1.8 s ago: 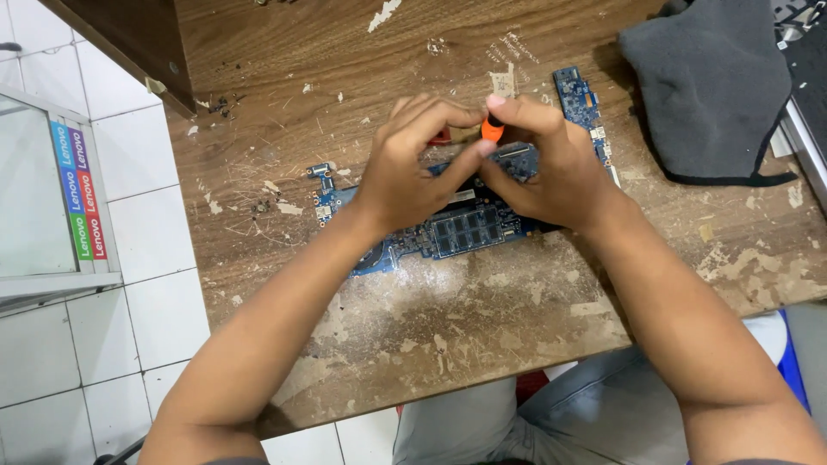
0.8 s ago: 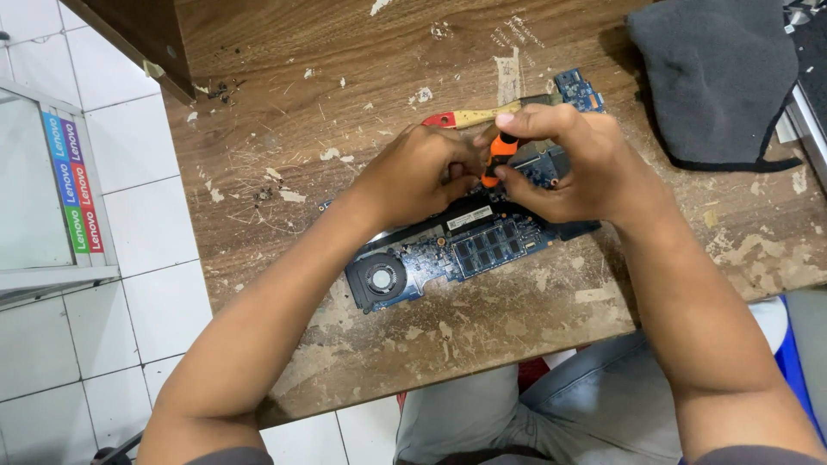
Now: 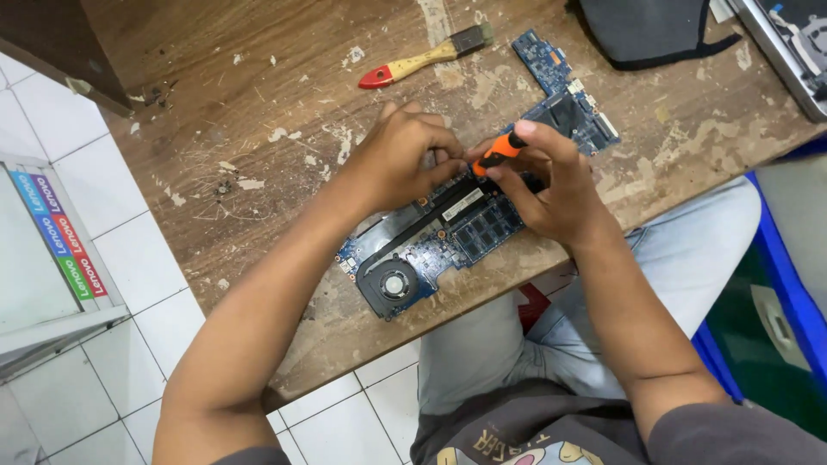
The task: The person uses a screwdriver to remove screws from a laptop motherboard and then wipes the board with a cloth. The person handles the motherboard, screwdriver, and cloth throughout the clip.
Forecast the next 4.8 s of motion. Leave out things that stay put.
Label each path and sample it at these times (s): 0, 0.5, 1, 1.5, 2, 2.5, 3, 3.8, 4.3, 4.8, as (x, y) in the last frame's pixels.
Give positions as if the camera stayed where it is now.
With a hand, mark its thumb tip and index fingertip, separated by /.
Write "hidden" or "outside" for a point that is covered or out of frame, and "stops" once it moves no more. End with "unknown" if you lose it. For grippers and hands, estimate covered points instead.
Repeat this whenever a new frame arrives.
left hand: (461, 170)/(456, 169) (471, 167)/(465, 169) (467, 138)/(471, 132) (511, 181)/(493, 150) (499, 162)/(518, 138) (504, 158)/(499, 140) (520, 166)/(522, 147) (505, 180)/(517, 146) (503, 177)/(512, 147) (494, 165)/(497, 133)
right hand: (488, 169)/(514, 122) (485, 176)/(516, 135) (482, 182)/(510, 152) (487, 180)/(503, 154) (489, 177)/(500, 137) (478, 170)/(482, 163) (493, 166)/(498, 167) (492, 174)/(505, 169) (493, 173)/(495, 158) (490, 169)/(484, 159)

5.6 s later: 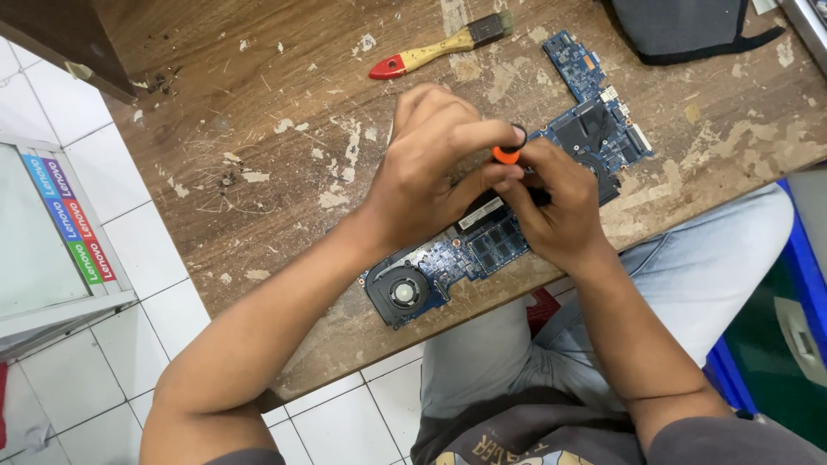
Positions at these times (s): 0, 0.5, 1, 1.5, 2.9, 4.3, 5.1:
orange and black screwdriver: (507, 152) (511, 155) (571, 163) (513, 198) hidden (477, 232) (485, 231)
left hand: (519, 173)/(516, 138) (517, 170)/(521, 136) (482, 149)/(513, 100) (498, 169)/(516, 141) (501, 237)/(481, 226) (512, 249)/(504, 236) (517, 249)/(518, 240)
right hand: (504, 170)/(503, 157) (502, 169)/(513, 165) (529, 181)/(541, 163) (491, 221)/(509, 190) (498, 238)/(509, 232) (483, 233)/(493, 229) (490, 227)/(494, 214)

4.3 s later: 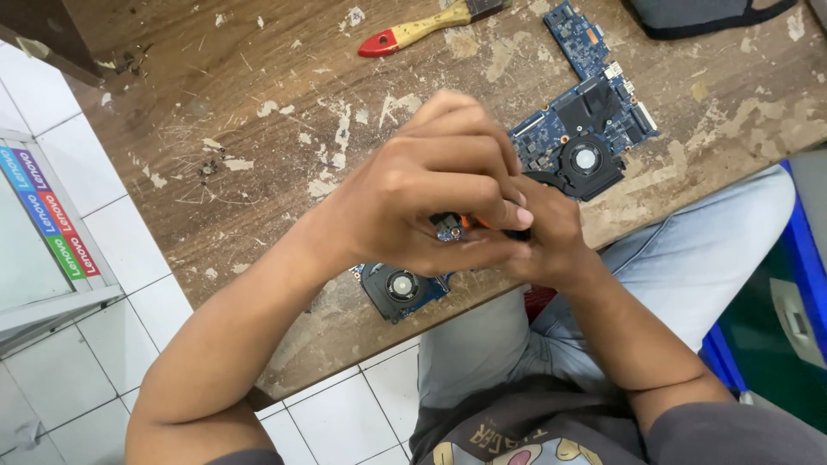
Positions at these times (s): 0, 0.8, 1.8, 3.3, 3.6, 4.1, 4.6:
left hand: (524, 243)/(514, 229) (528, 242)/(528, 232) (520, 262)/(522, 239) (512, 253)/(506, 246) (503, 267)/(501, 243) (498, 240)/(494, 227) (509, 246)/(500, 230)
right hand: (485, 223)/(495, 219) (492, 216)/(496, 203) (479, 221)/(493, 207) (486, 230)/(488, 214) (466, 235)/(502, 227) (483, 224)/(489, 215) (488, 226)/(488, 194)

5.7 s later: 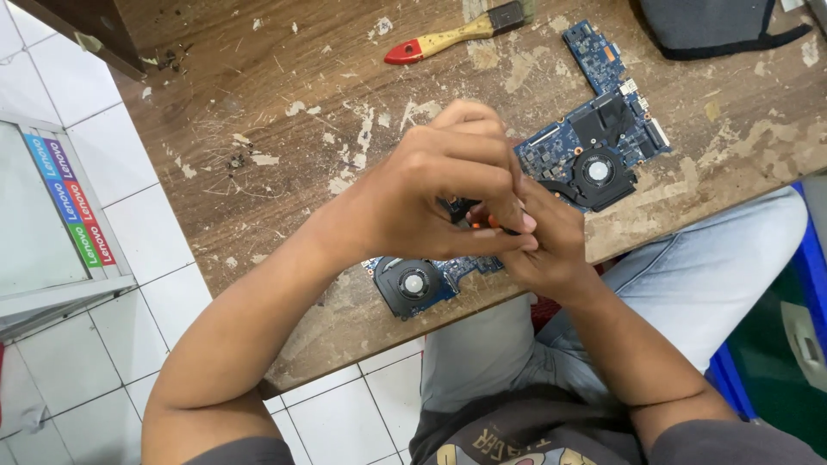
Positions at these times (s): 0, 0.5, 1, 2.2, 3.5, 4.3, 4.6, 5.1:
orange and black screwdriver: (492, 221) (488, 211) (488, 192) (497, 229) (491, 204) (502, 226) (494, 216) (505, 215)
left hand: (538, 245)/(516, 233) (514, 218)/(515, 217) (535, 200)/(513, 189) (529, 250)/(538, 217) (503, 214)/(508, 184) (516, 226)/(515, 202) (509, 227)/(525, 197) (510, 221)/(534, 197)
right hand: (494, 219)/(486, 211) (495, 223)/(476, 203) (489, 216)/(479, 203) (488, 227)/(476, 204) (485, 227)/(470, 215) (486, 225)/(485, 211) (496, 225)/(488, 206) (496, 219)/(490, 201)

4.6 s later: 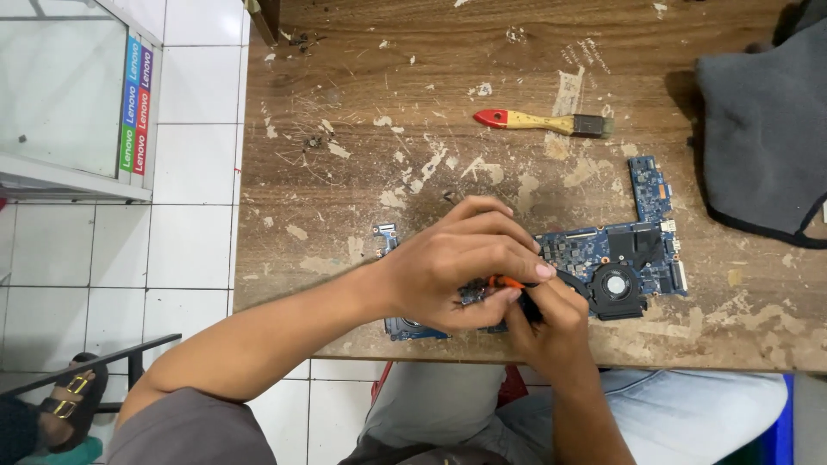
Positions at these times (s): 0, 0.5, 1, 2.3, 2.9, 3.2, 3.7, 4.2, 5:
orange and black screwdriver: (509, 282) (519, 285) (520, 281) hidden hidden hidden (531, 298) (517, 296) (523, 300)
left hand: (521, 297)/(545, 277) (523, 292)/(553, 281) (526, 289)/(554, 273) (539, 317)/(554, 287) (537, 306)/(556, 279) (522, 281)/(555, 268) (518, 303)/(555, 279) (535, 308)/(555, 288) (533, 318)/(559, 299)
right hand: (505, 290)/(504, 271) (508, 285)/(509, 268) (511, 284)/(512, 263) (502, 286)/(511, 267) (510, 280)/(522, 281) (518, 283)/(509, 272) (511, 290)/(508, 272) (517, 297)/(506, 261) (503, 286)/(523, 287)

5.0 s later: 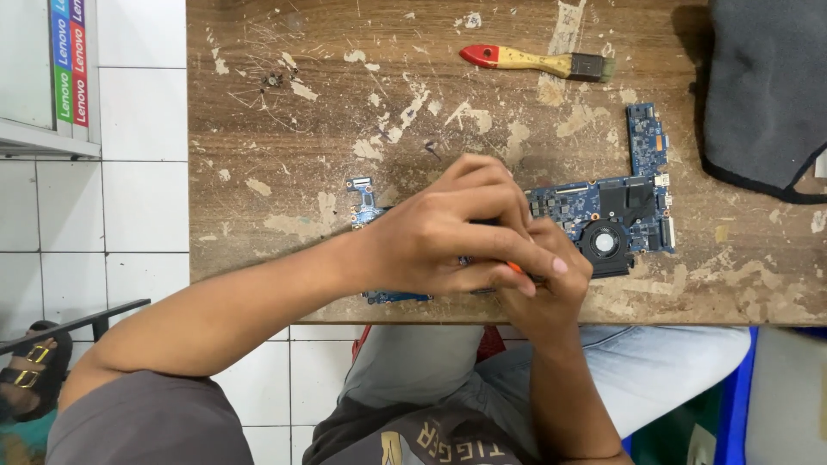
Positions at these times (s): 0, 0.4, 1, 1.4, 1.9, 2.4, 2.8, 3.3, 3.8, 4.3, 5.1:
orange and black screwdriver: (514, 267) (521, 265) (520, 264) (520, 263) (520, 262) (510, 264) hidden hidden hidden (509, 267) (611, 255)
left hand: (527, 287)/(556, 267) (524, 285)/(558, 262) (532, 295)/(562, 283) (529, 272)/(551, 261) (524, 269)/(557, 257) (529, 278)/(548, 266) (530, 309)/(552, 281) (534, 319)/(556, 294) (533, 313)/(555, 291) (530, 301)/(551, 274) (509, 223)/(533, 201)
right hand: (492, 252)/(513, 252) (492, 246)/(503, 230) (496, 247)/(496, 227) (509, 251)/(515, 260) (508, 248)/(506, 229) (501, 263)/(503, 235) (494, 255)/(513, 240) (495, 267)/(512, 249) (494, 263)/(521, 233) (497, 253)/(514, 234) (577, 246)/(600, 241)

